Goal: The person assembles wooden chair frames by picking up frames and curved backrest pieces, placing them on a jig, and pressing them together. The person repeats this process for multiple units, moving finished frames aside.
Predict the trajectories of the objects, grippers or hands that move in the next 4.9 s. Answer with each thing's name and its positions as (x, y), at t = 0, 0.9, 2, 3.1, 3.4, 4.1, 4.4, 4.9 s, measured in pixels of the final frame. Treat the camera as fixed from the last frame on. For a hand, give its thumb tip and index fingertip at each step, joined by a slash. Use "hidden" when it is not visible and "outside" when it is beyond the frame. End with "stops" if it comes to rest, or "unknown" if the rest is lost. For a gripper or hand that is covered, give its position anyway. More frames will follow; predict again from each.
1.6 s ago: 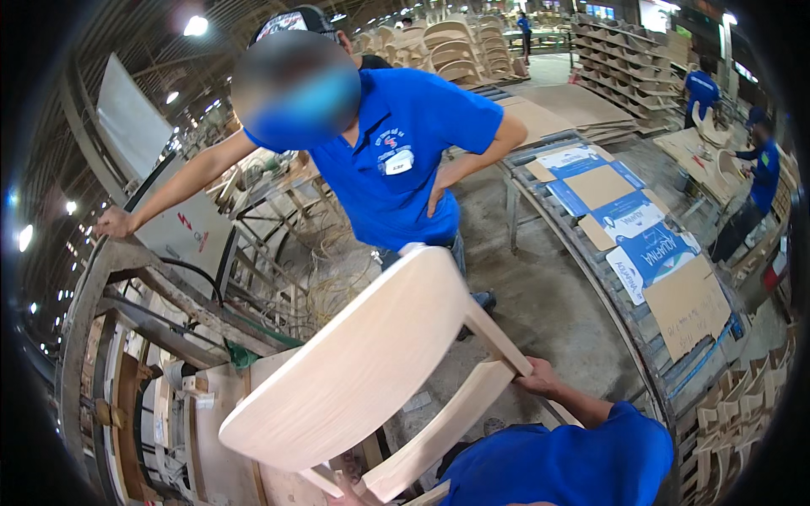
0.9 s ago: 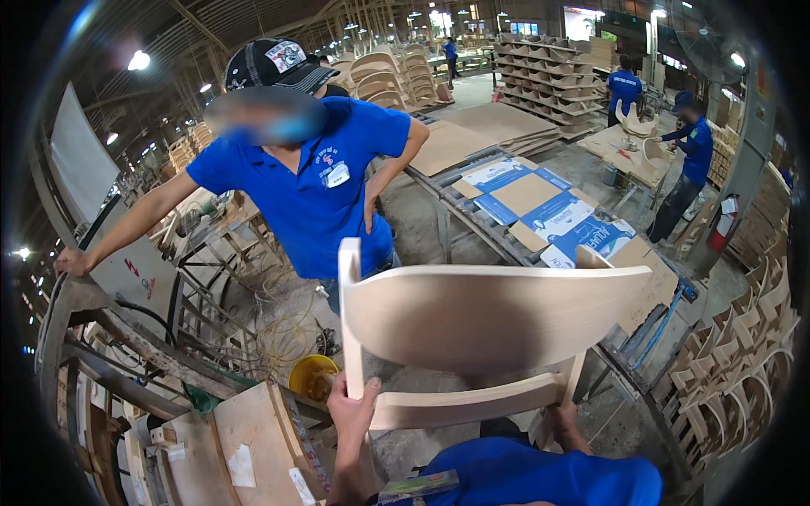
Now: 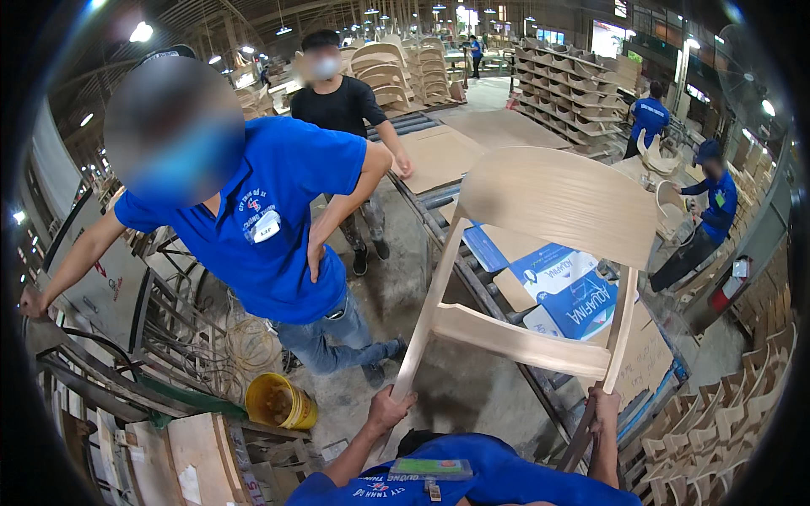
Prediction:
assembled wooden chair back with curved backrest: (538, 297) (475, 201) (362, 89) hidden hidden hidden hidden hidden
left hand: (417, 394)/(407, 395) (407, 289)/(405, 300) (422, 425)/(423, 436) outside unknown
right hand: (593, 390)/(597, 383) (549, 239)/(552, 235) (481, 334)/(486, 337) (405, 476)/(409, 477) outside unknown

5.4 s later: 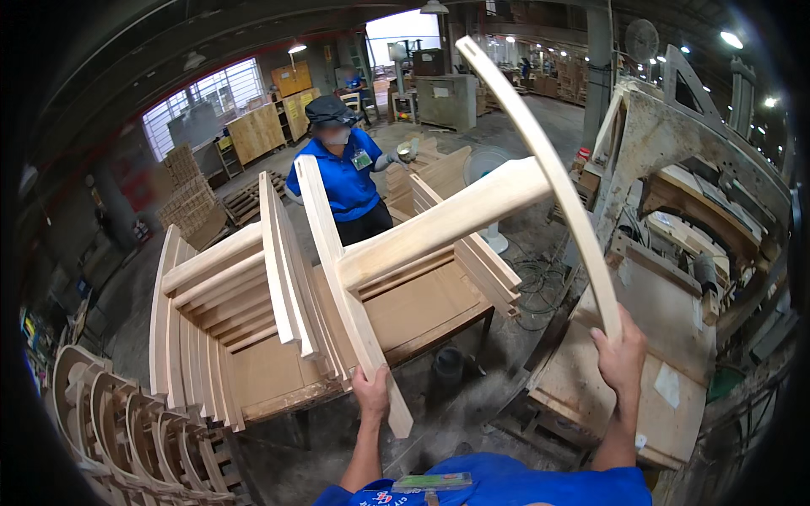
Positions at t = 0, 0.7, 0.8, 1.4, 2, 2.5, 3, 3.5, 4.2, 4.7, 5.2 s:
H-shaped wooden chair frame: (443, 223) (537, 463) (543, 470) (629, 406) (624, 416) (629, 416) (634, 424) (633, 419) (639, 418) (630, 416) (640, 414)
left hand: (384, 363)/(380, 360) (428, 454)/(423, 441) (438, 465)/(433, 453) (559, 420)/(544, 421) (555, 429)/(540, 419) (609, 398)/(604, 385) (619, 390)/(606, 389) (625, 389)/(612, 388) (603, 419)/(607, 391) (560, 435)/(558, 404) (537, 475)/(538, 437)
right hand: (599, 336)/(615, 307) outside outside (644, 481)/(646, 487) (639, 490)/(646, 485) (666, 437)/(685, 435) (668, 438)/(685, 436) (668, 439)/(687, 434) outside outside outside

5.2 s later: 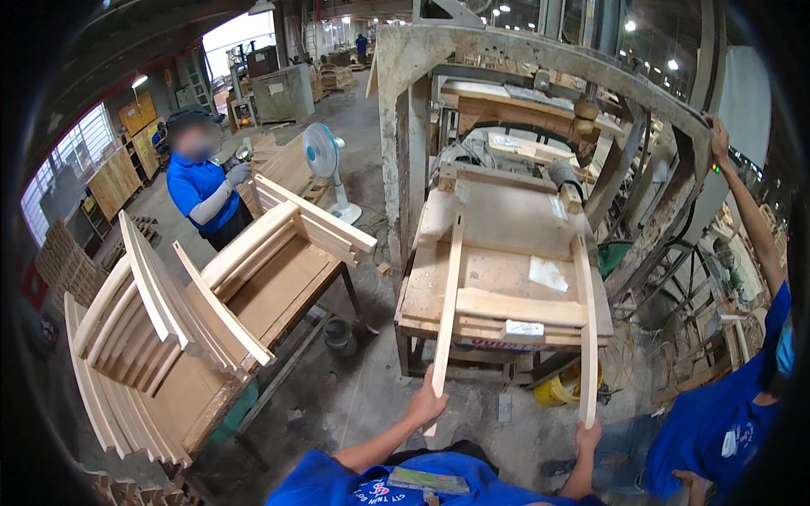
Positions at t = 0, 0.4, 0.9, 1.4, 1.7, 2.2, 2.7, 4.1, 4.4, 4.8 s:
left hand: (444, 396)/(424, 362) (439, 401)/(419, 368) (471, 373)/(456, 337) (528, 339)/(530, 300) (530, 340)/(533, 300) (530, 338)/(528, 298) (533, 339)/(529, 300) (555, 349)/(560, 322) (520, 410)/(525, 389) outside/(481, 495)
right hand: (573, 422)/(583, 418) (571, 425)/(580, 421) (516, 472)/(526, 468) (505, 478)/(511, 475) (504, 497)/(507, 495) outside outside outside unknown

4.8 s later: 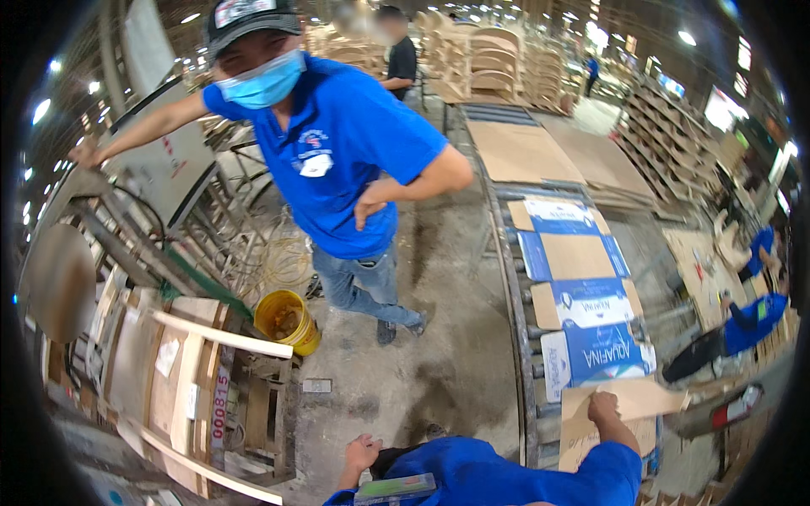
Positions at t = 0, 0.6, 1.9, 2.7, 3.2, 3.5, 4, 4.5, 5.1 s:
curved wooden backrest panel: (625, 400) (530, 357) (137, 355) (90, 346) (100, 355) (104, 360) (113, 365) stops
left hand: (380, 439)/(369, 433) (373, 422)/(357, 396) (181, 430)/(153, 423) (133, 433)/(116, 426) (113, 417)/(107, 419) stops
right hand: (592, 407)/(594, 405) (595, 358)/(599, 334) (230, 247)/(218, 239) (137, 279)/(127, 271) (124, 298)/(118, 289) (124, 303)/(119, 295) (143, 294)/(137, 284) (145, 299)/(142, 290) (146, 300)/(146, 293)

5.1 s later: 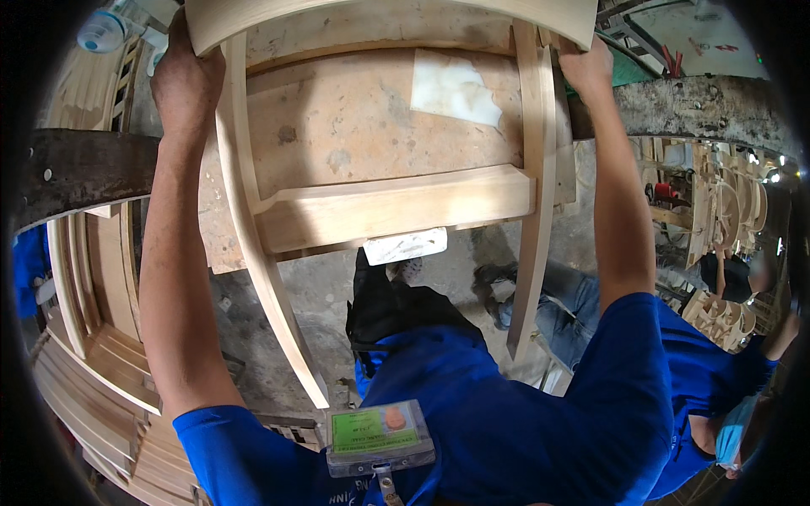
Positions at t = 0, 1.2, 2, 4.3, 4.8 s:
curved wooden backrest panel: (392, 4) outside outside (378, 29) (386, 17)
left hand: (214, 28)/(193, 6) (218, 25)/(201, 4) (220, 37)/(203, 14) (237, 28)/(219, 17) (161, 55)/(158, 41)
right hand: (560, 31)/(569, 26) (560, 41)/(564, 28) outside unknown

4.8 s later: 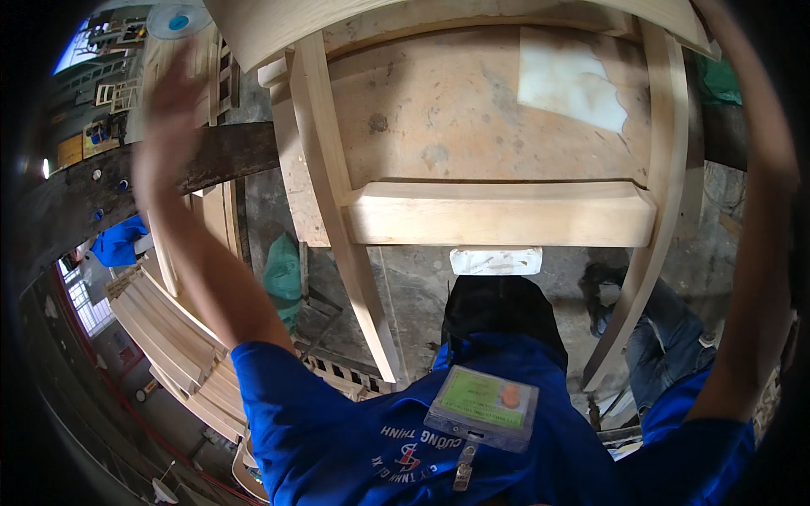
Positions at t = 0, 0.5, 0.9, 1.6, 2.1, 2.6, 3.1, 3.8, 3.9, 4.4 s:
H-shaped wooden chair frame: (499, 215) (499, 215) (499, 215) (501, 178) (516, 97) (502, 41) (467, 28) outside outside outside
left hand: (217, 64)/(217, 46) outside (331, 241)/(317, 221) (391, 334)/(392, 328) (395, 319)/(399, 317) (369, 277)/(376, 272) (322, 242)/(329, 230) (344, 190)/(355, 181) (343, 183)/(353, 174) (343, 176)/(353, 170)

